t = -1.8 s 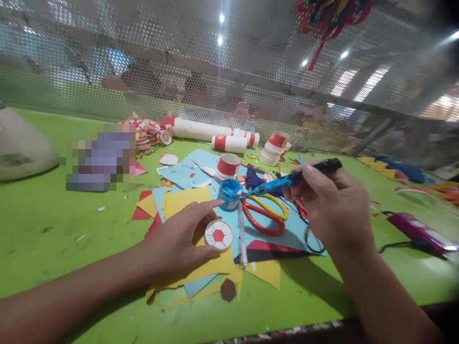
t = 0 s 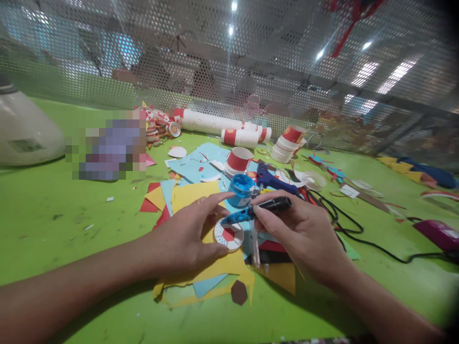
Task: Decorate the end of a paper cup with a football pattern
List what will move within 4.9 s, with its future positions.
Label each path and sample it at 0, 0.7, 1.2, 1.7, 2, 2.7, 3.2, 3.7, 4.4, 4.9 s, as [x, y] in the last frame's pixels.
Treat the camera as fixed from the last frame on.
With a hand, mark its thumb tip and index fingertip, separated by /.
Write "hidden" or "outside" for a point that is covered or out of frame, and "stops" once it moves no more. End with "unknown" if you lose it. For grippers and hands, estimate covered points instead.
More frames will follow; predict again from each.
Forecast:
black marker with blue paint on its tip: [257, 211] [271, 205] [260, 211] [259, 210] [258, 211] [270, 211] [262, 212] stops
right hand: [258, 211]/[253, 211] [272, 201]/[271, 208] [260, 210]/[257, 209] [258, 210]/[255, 209] [258, 209]/[255, 210] [267, 209]/[267, 209] [260, 212]/[259, 211] stops

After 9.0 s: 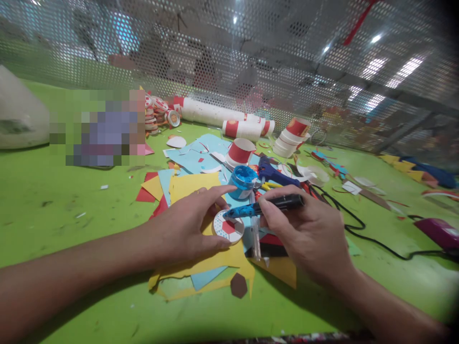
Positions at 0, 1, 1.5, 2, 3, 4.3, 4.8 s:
right hand: [262, 204]/[262, 206] [264, 203]/[264, 206] [261, 206]/[260, 207] [269, 207]/[268, 209] [265, 204]/[264, 207] [269, 194]/[271, 209] [265, 197]/[267, 209]

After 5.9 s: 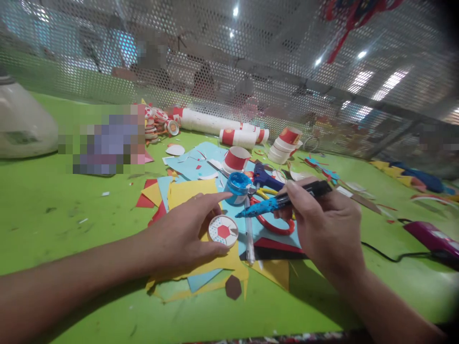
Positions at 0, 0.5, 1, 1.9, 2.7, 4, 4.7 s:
black marker with blue paint on its tip: [283, 200] [281, 195] [282, 194] [258, 208] [251, 210] [259, 207] [253, 210]
right hand: [286, 185]/[284, 200] [289, 189]/[282, 187] [281, 191]/[280, 190] [253, 207]/[253, 208] [245, 212]/[245, 209] [253, 205]/[256, 210] [246, 211]/[250, 211]

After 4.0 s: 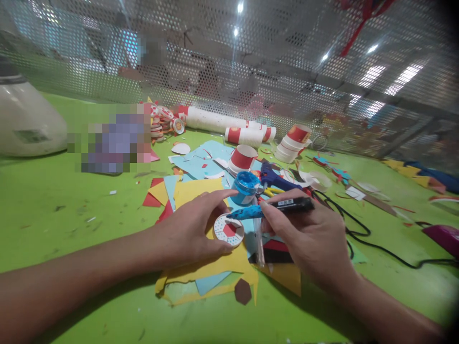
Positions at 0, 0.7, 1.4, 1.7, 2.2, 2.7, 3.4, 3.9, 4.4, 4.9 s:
right hand: [264, 205]/[267, 211] [256, 212]/[260, 211] [258, 210]/[265, 213] [265, 205]/[269, 211] [259, 210]/[264, 213] [256, 214]/[262, 216] [267, 208]/[271, 213] [261, 209]/[266, 213] stops

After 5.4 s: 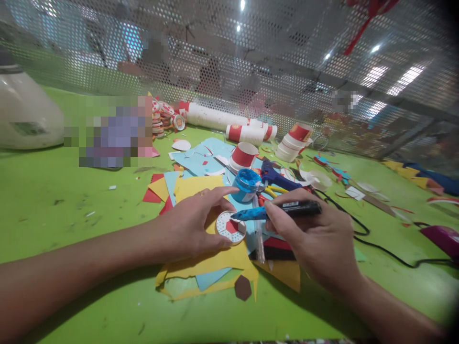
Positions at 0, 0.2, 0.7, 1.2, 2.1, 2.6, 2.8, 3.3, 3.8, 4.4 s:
black marker with blue paint on its tip: [275, 211] [271, 209] [270, 209] [269, 209] [268, 209] [267, 208] [266, 209] [266, 207] [272, 205] [264, 211]
right hand: [268, 206]/[271, 212] [266, 204]/[266, 208] [262, 205]/[264, 207] [260, 207]/[264, 209] [261, 207]/[263, 208] [260, 206]/[262, 208] [260, 206]/[262, 209] [258, 203]/[261, 207] [268, 199]/[270, 206] [258, 208]/[259, 208]

